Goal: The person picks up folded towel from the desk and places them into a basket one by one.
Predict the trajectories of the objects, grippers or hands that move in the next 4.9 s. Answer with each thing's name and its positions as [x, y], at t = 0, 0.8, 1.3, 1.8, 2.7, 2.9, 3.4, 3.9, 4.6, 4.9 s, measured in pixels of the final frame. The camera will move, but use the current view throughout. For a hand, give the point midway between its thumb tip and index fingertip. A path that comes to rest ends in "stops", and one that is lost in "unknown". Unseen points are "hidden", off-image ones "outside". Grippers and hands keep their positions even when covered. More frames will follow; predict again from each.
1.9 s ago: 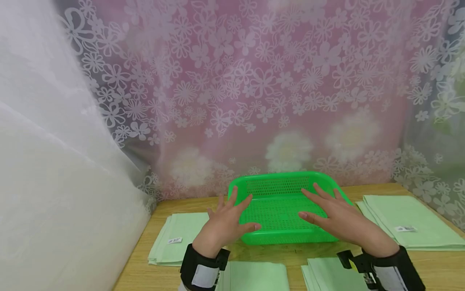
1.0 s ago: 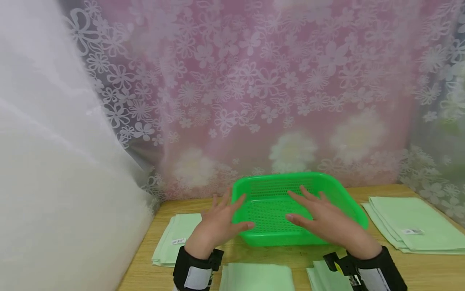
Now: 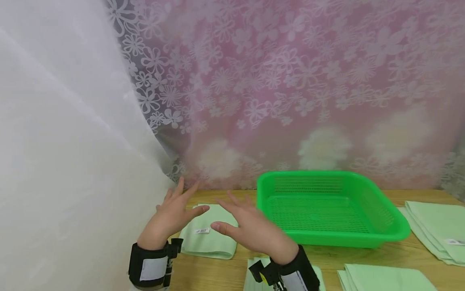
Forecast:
folded light green towel: [209, 230] [209, 230] [209, 230] [212, 229] [211, 228] [208, 223] [207, 213] [216, 210] [303, 201] [329, 204]
left hand: [207, 195] [196, 204] [202, 223] [203, 225] [198, 223] [195, 219] [193, 206] [202, 202] [277, 192] [301, 194]
right hand: [217, 210] [218, 216] [224, 227] [227, 231] [225, 222] [224, 217] [223, 205] [232, 202] [316, 193] [342, 197]

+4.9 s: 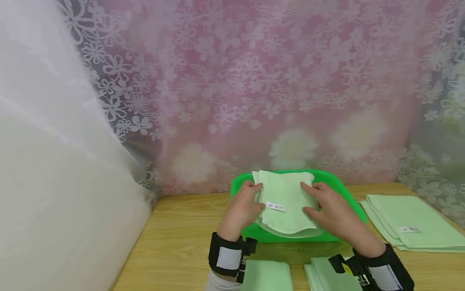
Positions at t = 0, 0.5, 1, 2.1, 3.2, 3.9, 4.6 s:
folded light green towel: [286, 203] [285, 194] [285, 191] [282, 209] stops
left hand: [267, 194] [267, 187] [267, 187] [268, 209] [275, 215] [282, 222] [283, 220]
right hand: [303, 195] [302, 186] [301, 184] [295, 204] [296, 212] [294, 223] [292, 221]

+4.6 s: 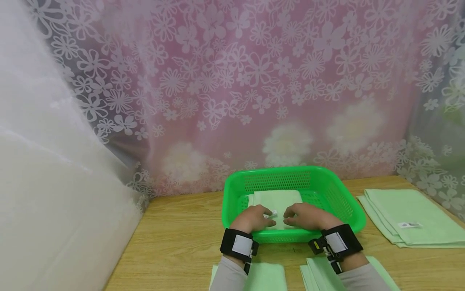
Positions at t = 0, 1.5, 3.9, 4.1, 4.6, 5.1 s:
folded light green towel: [278, 209] [280, 229] stops
folded light green towel: [260, 278] [260, 278] outside outside outside [254, 233]
left hand: [277, 219] [259, 195] unknown
right hand: [286, 221] [287, 190] outside outside outside [274, 228]

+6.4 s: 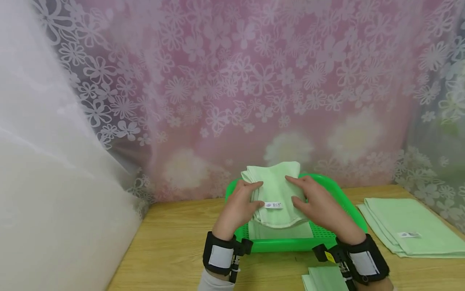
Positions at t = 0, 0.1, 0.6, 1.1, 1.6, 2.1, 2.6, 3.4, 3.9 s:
folded light green towel: [277, 195] [278, 195] [278, 209] [280, 212] stops
left hand: [266, 193] [268, 194] [268, 208] [269, 213] [269, 220] [264, 218] [265, 221] [280, 229] [280, 227]
right hand: [291, 187] [291, 187] [290, 200] [290, 207] [294, 210] [302, 211] [303, 210] [291, 220] [290, 220]

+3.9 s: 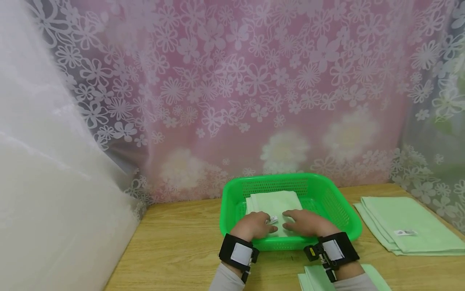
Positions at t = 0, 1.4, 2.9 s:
left hand: [276, 226] [270, 195] unknown
right hand: [286, 219] [279, 196] [327, 191]

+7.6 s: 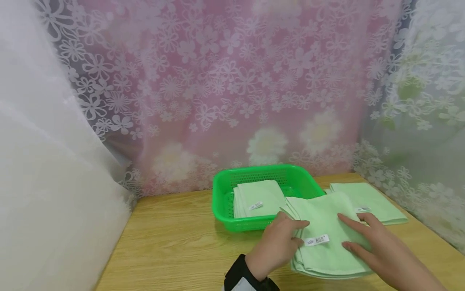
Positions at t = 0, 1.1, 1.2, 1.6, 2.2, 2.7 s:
folded light green towel: [327, 235] [264, 176] stops
left hand: [309, 231] [248, 175] stops
right hand: [341, 230] [277, 171] stops

